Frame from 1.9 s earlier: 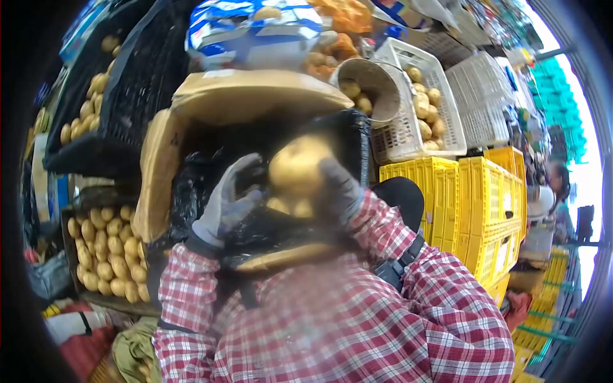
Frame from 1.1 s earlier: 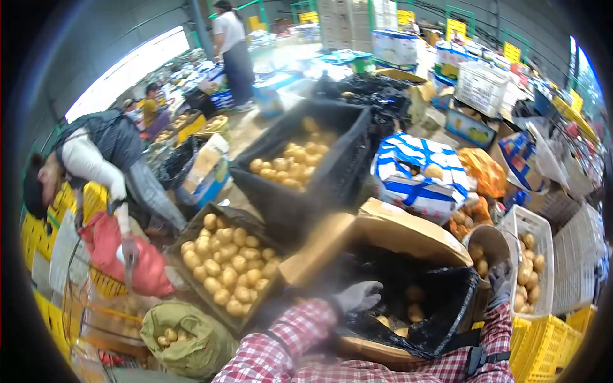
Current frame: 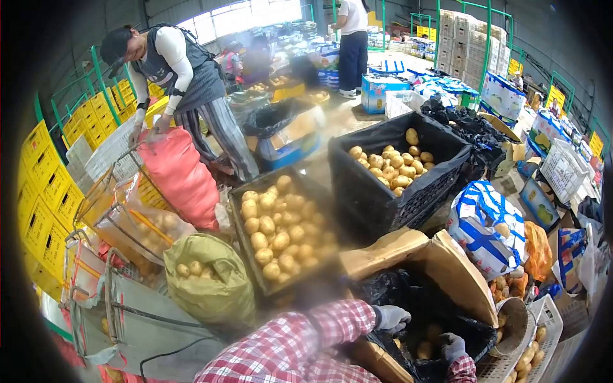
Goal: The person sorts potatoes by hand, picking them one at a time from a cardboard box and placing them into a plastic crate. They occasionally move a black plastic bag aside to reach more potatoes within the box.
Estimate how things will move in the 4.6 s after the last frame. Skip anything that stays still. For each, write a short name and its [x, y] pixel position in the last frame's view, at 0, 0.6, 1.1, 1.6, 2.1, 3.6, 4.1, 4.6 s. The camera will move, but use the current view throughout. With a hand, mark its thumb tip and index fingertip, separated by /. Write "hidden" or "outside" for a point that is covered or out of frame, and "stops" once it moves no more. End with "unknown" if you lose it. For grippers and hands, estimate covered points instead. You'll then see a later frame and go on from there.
left hand: [403, 328]/[405, 326] [409, 325]/[412, 321] [411, 330]/[416, 323] [414, 325]/[418, 317] [404, 324]/[408, 315] [400, 330]/[401, 327] [404, 327]/[402, 326] [410, 313]/[415, 306]
right hand: [441, 344]/[439, 340] [420, 342]/[428, 336] [423, 346]/[424, 340] [410, 339]/[417, 331] [444, 333]/[455, 323] [440, 336]/[453, 332] [441, 338]/[453, 331] [457, 336]/[462, 324]

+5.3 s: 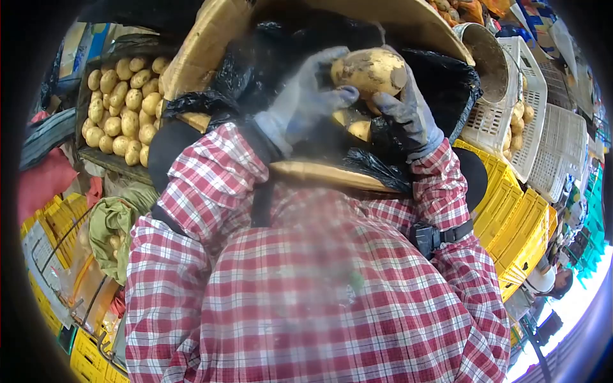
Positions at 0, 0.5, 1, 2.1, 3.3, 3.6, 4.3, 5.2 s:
large oval potato with dark patches: [369, 73] [375, 79] [379, 85] [379, 106] hidden hidden hidden hidden
yellow potato with brown spots: hidden hidden hidden hidden hidden [348, 141] [453, 88] [545, 69]
left hand: [353, 94]/[346, 53] [362, 88]/[362, 63] [374, 95]/[378, 73] [377, 142]/[391, 83] [313, 27]/[300, 5] [336, 57]/[315, 21] [326, 69]/[331, 44] [326, 75]/[323, 44]
right hand: [374, 96]/[383, 53] [390, 114]/[390, 61] [392, 119]/[397, 58] [396, 130]/[397, 81] [346, 122]/[363, 122] [340, 151]/[358, 146] [497, 105]/[459, 55] [383, 112]/[387, 100]

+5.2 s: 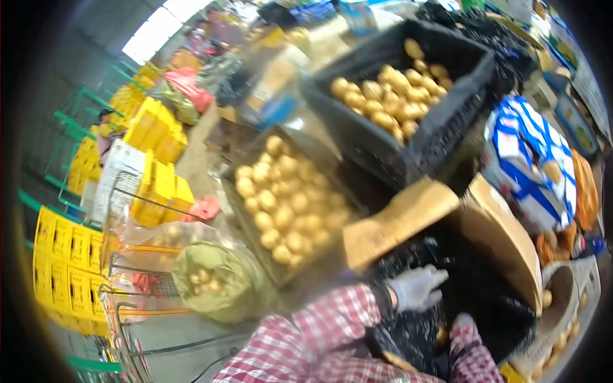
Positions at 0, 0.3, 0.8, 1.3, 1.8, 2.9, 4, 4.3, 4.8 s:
smooth oval potato: hidden hidden [463, 311] [466, 319] [529, 335] hidden hidden hidden hidden
round potato with a dirt patch: hidden hidden [438, 337] [438, 337] [438, 337] [438, 337] [456, 308] [479, 318] [532, 328]
black plastic bag: [445, 302] [445, 302] [445, 302] [426, 321] [448, 331] [428, 335] [427, 330] [430, 329] [421, 330]
left hand: [435, 293]/[442, 274] [437, 300]/[444, 277] [433, 299]/[440, 286] [397, 329]/[393, 324] [437, 304]/[446, 302] [393, 329]/[410, 328] [386, 337]/[385, 336] [395, 324]/[404, 320] [438, 331]/[450, 328]
right hand: [454, 309]/[461, 301] [451, 309]/[461, 301] [470, 317]/[469, 288] [488, 314]/[465, 302] [445, 332]/[438, 317] [395, 350]/[384, 338] [447, 313]/[457, 304] [494, 323]/[480, 304] [442, 342]/[431, 327]

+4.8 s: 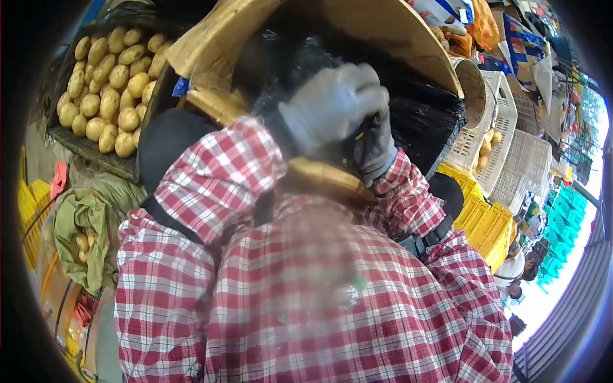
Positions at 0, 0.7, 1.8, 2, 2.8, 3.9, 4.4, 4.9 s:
round potato with a dirt patch: [478, 100] [549, 122] [463, 96] [452, 94] [452, 94] hidden hidden hidden
black plastic bag: [335, 105] [366, 120] [344, 137] [355, 124] [404, 154] [439, 154] [400, 122] [410, 99]
left hand: [360, 104]/[378, 91] [318, 86]/[318, 91] [275, 144]/[267, 119] [279, 135]/[280, 129] [409, 166]/[417, 122] [406, 150]/[426, 118] unknown
right hand: [380, 112]/[348, 98] [570, 146]/[566, 112] [384, 158]/[381, 155] [409, 163]/[407, 170] [417, 182]/[411, 167] [508, 108]/[507, 55] [463, 192]/[456, 149] [470, 129]/[462, 109]

